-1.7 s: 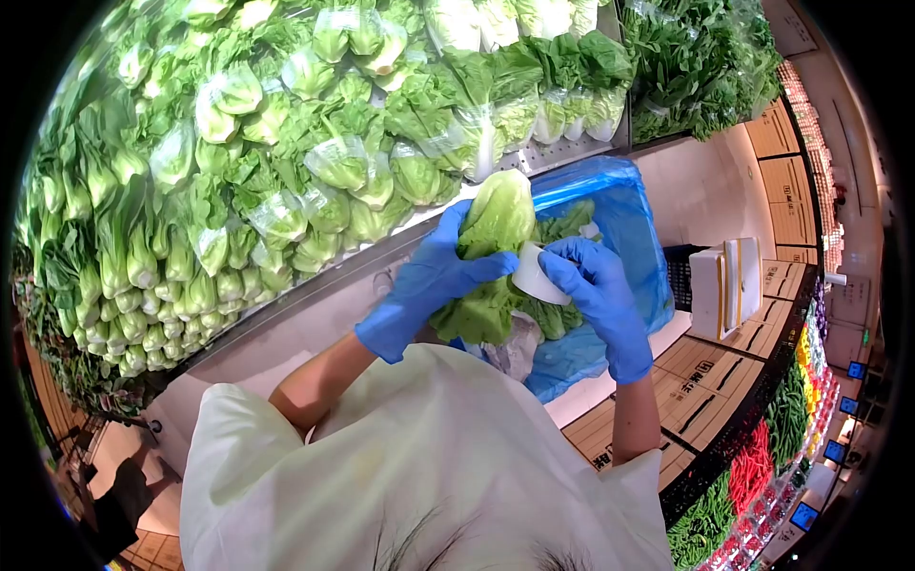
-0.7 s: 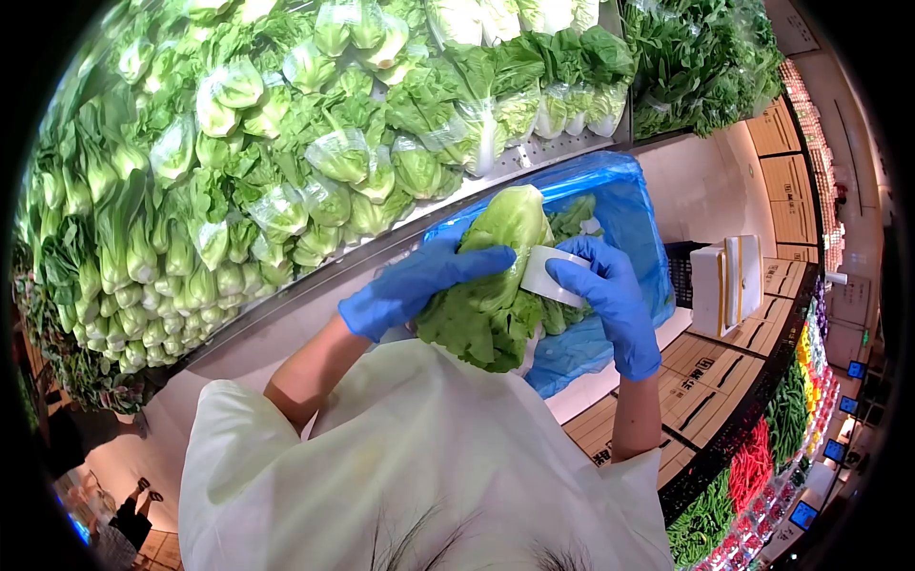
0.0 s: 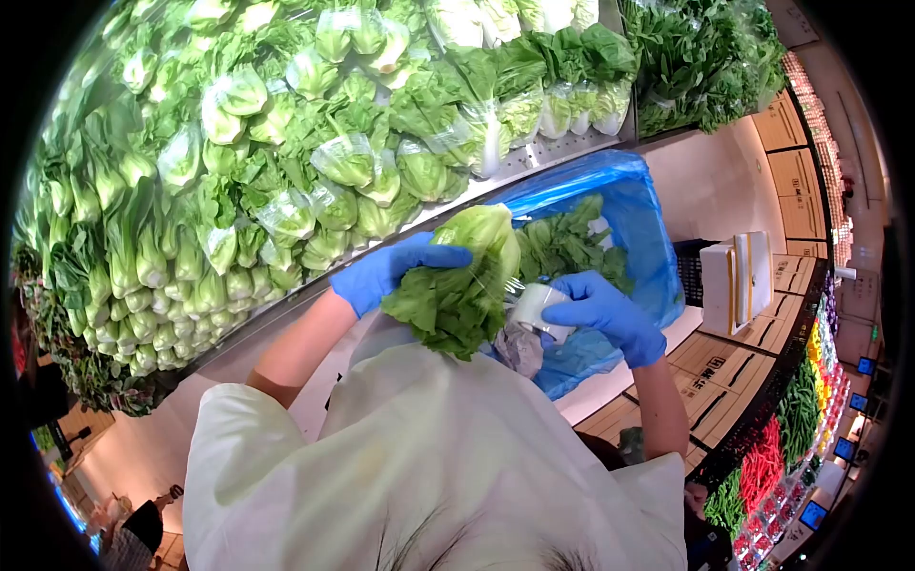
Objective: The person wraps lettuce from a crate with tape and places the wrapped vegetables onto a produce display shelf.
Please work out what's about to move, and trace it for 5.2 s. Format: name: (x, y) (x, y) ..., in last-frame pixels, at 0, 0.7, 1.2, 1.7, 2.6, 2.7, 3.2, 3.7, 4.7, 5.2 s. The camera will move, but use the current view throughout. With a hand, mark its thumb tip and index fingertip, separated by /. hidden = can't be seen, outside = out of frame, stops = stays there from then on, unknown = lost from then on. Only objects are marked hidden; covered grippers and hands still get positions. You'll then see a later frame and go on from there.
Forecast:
pale green romaine lettuce: (460, 281) (474, 333) (463, 331) (423, 283) (450, 344) (446, 340) (412, 305) (428, 325) (432, 312) (438, 306)
roll of clear tape: (542, 310) (486, 261) (459, 244) (500, 299) (471, 244) (469, 231) (467, 301) (471, 293) (480, 277) (491, 283)
left hand: (464, 260)/(485, 254) (489, 325)/(509, 299) (479, 318)/(498, 299) (435, 258)/(450, 251) (465, 348)/(487, 304) (468, 335)/(487, 301) (432, 292)/(449, 265) (423, 325)/(455, 282) (442, 293)/(453, 262) (454, 281)/(469, 274)
right hand: (546, 313)/(536, 311) (508, 280)/(483, 267) (483, 239)/(460, 238) (513, 323)/(490, 306) (488, 258)/(459, 243) (493, 246)/(459, 229) (485, 343)/(455, 304) (481, 338)/(463, 291) (484, 301)/(474, 271) (489, 293)/(488, 272)

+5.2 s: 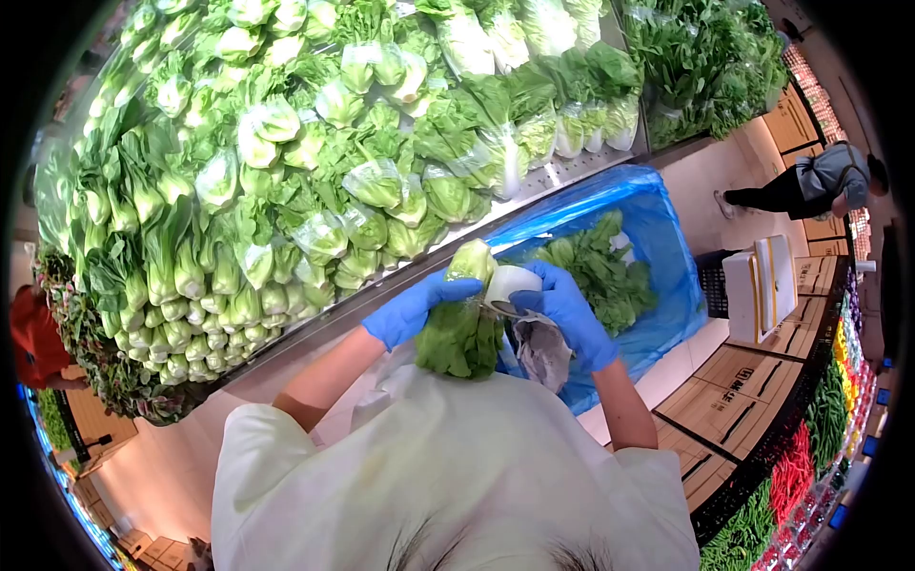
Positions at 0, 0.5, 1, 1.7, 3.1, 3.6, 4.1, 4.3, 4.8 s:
pale green romaine lettuce: (463, 314) (489, 280) (491, 283) (477, 304) (501, 271) (530, 338) (520, 280) (471, 281) (163, 137)
roll of clear tape: (512, 290) (540, 263) (554, 262) (548, 265) (584, 230) (632, 243) (695, 263) (573, 207) (463, 177)
left hand: (477, 289)/(492, 285) (498, 253)/(500, 235) (480, 259)/(492, 233) (427, 247)/(489, 251) (442, 207)/(511, 207) (503, 281)/(539, 253) (455, 228)/(505, 218) (414, 235)/(468, 225) (170, 177)/(152, 127)
right hand: (509, 299)/(508, 281) (525, 268)/(546, 256) (542, 254)/(556, 220) (551, 260)/(534, 242) (569, 244)/(570, 210) (539, 272)/(555, 244) (752, 245)/(682, 228) (616, 180)/(548, 179) (494, 148)/(443, 162)

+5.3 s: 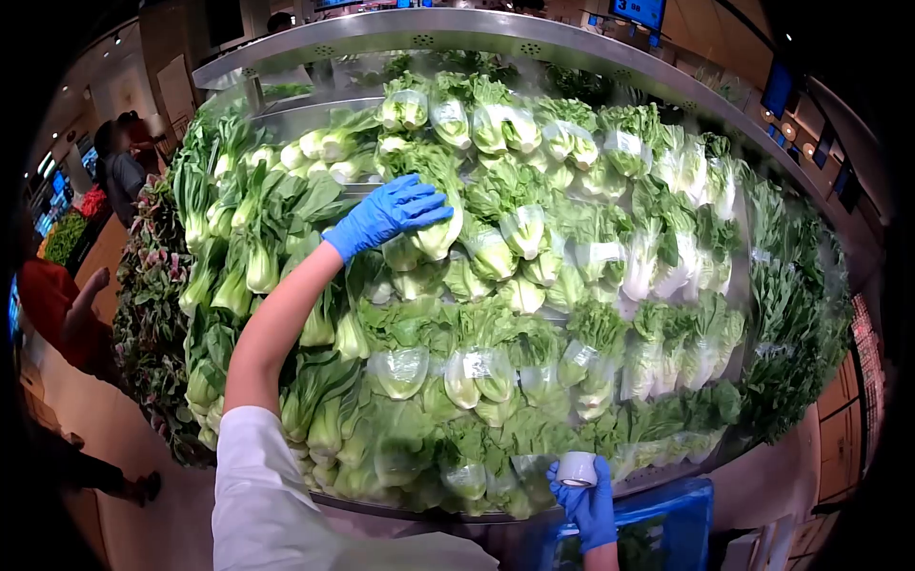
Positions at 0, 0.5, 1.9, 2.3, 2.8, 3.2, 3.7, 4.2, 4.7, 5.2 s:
pale green romaine lettuce: (432, 207) (440, 238) hidden hidden hidden hidden hidden hidden hidden hidden
roll of clear tape: (576, 470) (666, 455) outside outside outside outside outside outside stops
small green lettuce: hidden hidden (645, 517) (645, 517) (645, 517) (649, 538) (651, 556) stops
left hand: (415, 217)/(451, 212) (418, 246)/(463, 232) (581, 534)/(569, 525) (600, 527)/(584, 521) (660, 539)/(656, 526) (663, 548)/(660, 539) (640, 519)/(627, 516) (630, 536)/(630, 520) (617, 534)/(619, 516) (625, 556)/(628, 530)
right hand: (602, 457)/(568, 457) (626, 476)/(696, 422) outside outside outside outside outside outside stops

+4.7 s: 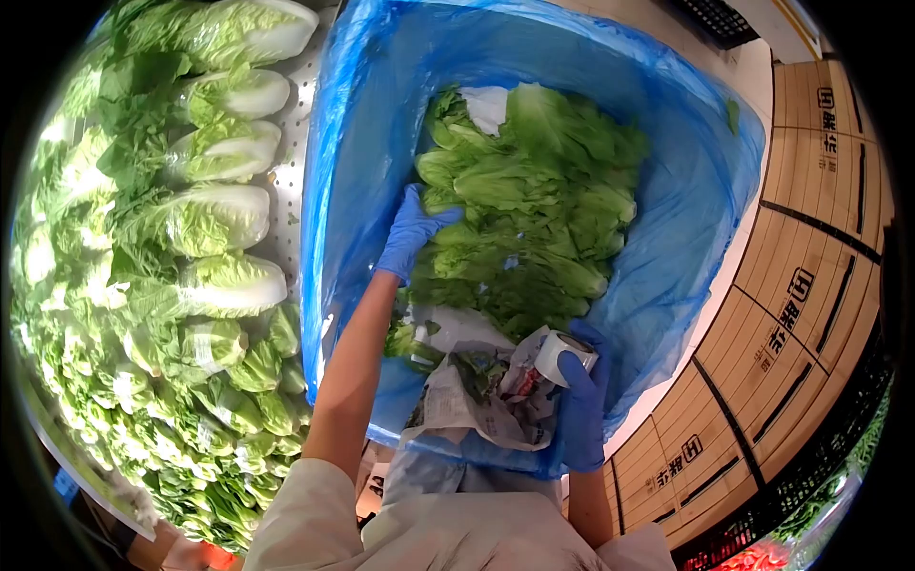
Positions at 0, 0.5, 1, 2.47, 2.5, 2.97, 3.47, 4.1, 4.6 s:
roll of clear tape: (565, 358) (564, 366) (625, 402) (599, 528) (585, 534) (646, 493) (497, 461) (533, 561) (623, 515)
large leafy green lettuce: (479, 254) (467, 256) (440, 390) (286, 547) (273, 527) (204, 497) (265, 521) (296, 473) (380, 428)
left hand: (446, 203)/(418, 183) (467, 249)/(406, 221) (383, 425)/(424, 397) (273, 508)/(177, 452) (275, 496)/(194, 437) (163, 461)/(166, 413) (186, 541)/(139, 488) unknown
right hand: (564, 360)/(576, 327) (564, 365)/(576, 332) (687, 403)/(592, 329) (715, 479)/(564, 555) (714, 481)/(572, 570) (663, 496)/(610, 428) (592, 464)/(409, 408) (645, 562)/(471, 560) (689, 546)/(652, 461)

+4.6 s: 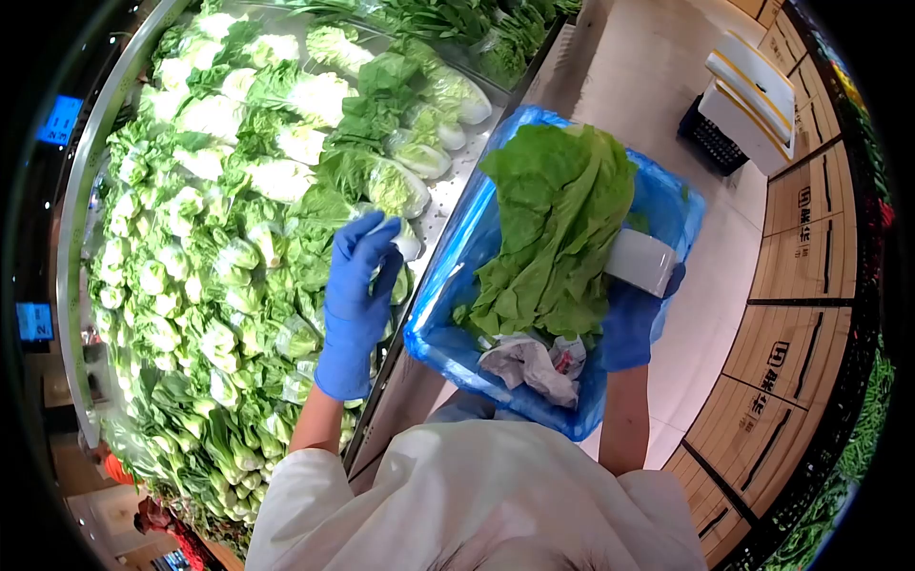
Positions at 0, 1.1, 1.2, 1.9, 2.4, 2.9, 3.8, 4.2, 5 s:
roll of clear tape: (639, 263) (597, 290) (581, 261) (439, 262) (445, 276) (471, 279) (485, 326) (462, 313) (449, 320)
large leafy green lettuce: (553, 228) (423, 308) (431, 330) (469, 363) (473, 372) (482, 369) (467, 301) (442, 290) (452, 292)
left hand: (398, 246)/(388, 233) (451, 292)/(455, 265) (450, 293)/(463, 267) (441, 385)/(465, 301) (442, 414)/(471, 314) (454, 408)/(482, 297) (454, 320)/(453, 269) (433, 314)/(427, 260) (448, 309)/(434, 261)
right hand: (669, 262)/(639, 233) (639, 298)/(607, 244) (602, 275)/(594, 236) (473, 279)/(475, 258) (456, 282)/(439, 260) (473, 240)/(472, 229) (497, 317)/(491, 295) (446, 306)/(468, 294) (436, 320)/(453, 302)

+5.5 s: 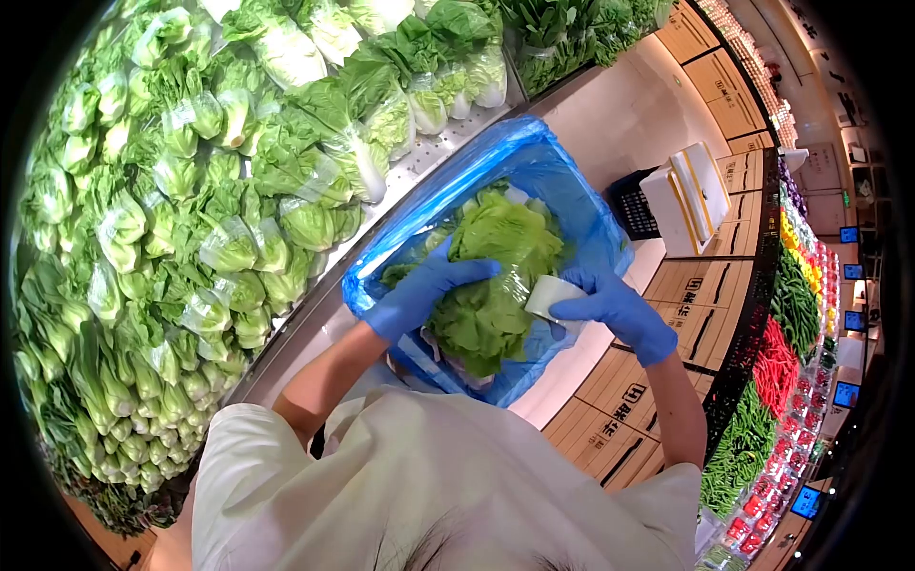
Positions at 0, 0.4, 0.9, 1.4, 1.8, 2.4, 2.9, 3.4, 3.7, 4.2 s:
roll of clear tape: (556, 301) (546, 338) (514, 281) (530, 260) (550, 279) (535, 285) (523, 290) (503, 359) (503, 283) (500, 319)
large leafy green lettuce: (495, 281) (501, 301) (516, 351) (502, 343) (478, 330) (496, 343) (476, 381) (477, 317) (487, 373) (459, 321)
left hand: (496, 266)/(498, 233) (497, 272)/(514, 263) (538, 354)/(543, 328) (526, 345)/(528, 300) (498, 302)/(507, 278) (505, 339)/(515, 284) (500, 376)/(509, 337) (477, 311)/(485, 255) (496, 381)/(511, 345) (473, 329)/(490, 291)
right hand: (554, 310)/(552, 308) (551, 354)/(550, 350) (541, 291)/(510, 287) (553, 268)/(516, 265) (571, 313)/(532, 286) (525, 372)/(504, 341) (547, 330)/(500, 294) (502, 383)/(488, 326) (522, 305)/(496, 271) (511, 377)/(479, 313)

